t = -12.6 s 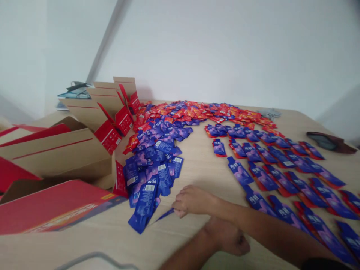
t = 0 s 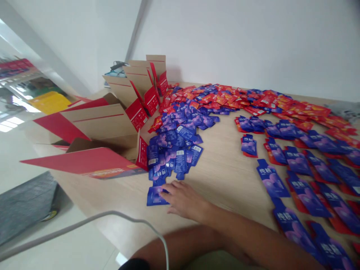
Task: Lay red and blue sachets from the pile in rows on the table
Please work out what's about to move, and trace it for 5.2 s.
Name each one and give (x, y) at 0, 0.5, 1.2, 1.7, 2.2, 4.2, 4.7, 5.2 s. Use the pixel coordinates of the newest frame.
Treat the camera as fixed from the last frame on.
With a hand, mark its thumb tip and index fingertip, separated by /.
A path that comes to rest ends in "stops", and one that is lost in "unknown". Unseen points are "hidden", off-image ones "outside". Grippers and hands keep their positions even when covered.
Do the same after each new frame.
blue sachet: (157, 196) (158, 197) (241, 188) (288, 219) (252, 202) (323, 144) (322, 145) hidden
right hand: (167, 214)/(162, 196) (167, 207)/(171, 197) (265, 183)/(252, 180) (315, 214)/(302, 220) (284, 191)/(271, 173) (310, 131)/(310, 137) (310, 131)/(313, 135) (303, 139)/(301, 138)

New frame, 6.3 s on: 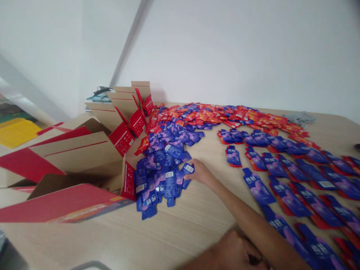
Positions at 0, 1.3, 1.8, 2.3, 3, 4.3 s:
blue sachet: (188, 169) (236, 154) stops
left hand: (264, 269)/(251, 269) (257, 263)/(249, 265) (261, 269)/(250, 268) (258, 267)/(249, 265) outside outside
right hand: (185, 178)/(188, 167) (248, 162)/(239, 158) (238, 157)/(230, 154) (237, 160)/(231, 157) (232, 163)/(231, 158) (181, 188)/(182, 171)

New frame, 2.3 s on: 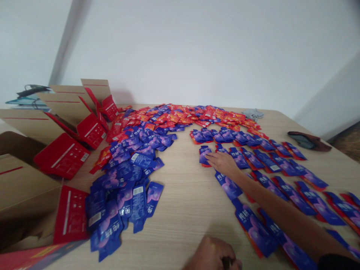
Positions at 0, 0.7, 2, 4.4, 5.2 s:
blue sachet: (153, 197) (153, 197) (154, 197) (228, 153) (229, 154)
right hand: (209, 160)/(204, 158) (205, 164)/(204, 159) (153, 204)/(155, 183) (231, 149)/(234, 155) (231, 151)/(237, 153)

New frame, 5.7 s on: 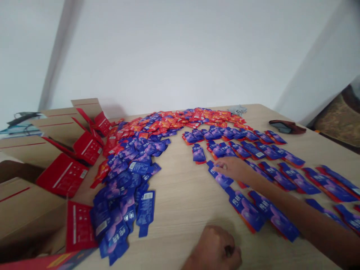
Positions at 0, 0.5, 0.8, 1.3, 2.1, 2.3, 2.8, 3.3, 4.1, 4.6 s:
blue sachet: (146, 210) (146, 210) (147, 211) (153, 206) (246, 148) (239, 146) (232, 147) (230, 150) stops
left hand: (235, 258)/(230, 260) (241, 261)/(238, 254) (243, 262)/(239, 254) (239, 258)/(234, 258) (233, 253)/(227, 255) (232, 252)/(227, 255) (233, 255)/(228, 257) (232, 256)/(227, 256) stops
right hand: (214, 168)/(214, 168) (152, 227)/(146, 204) (148, 217)/(148, 195) (157, 200)/(160, 193) (252, 151)/(259, 150) (245, 147)/(249, 147) (236, 147)/(239, 148) (236, 151)/(235, 153) (234, 154)/(233, 157) (233, 157)/(230, 157)

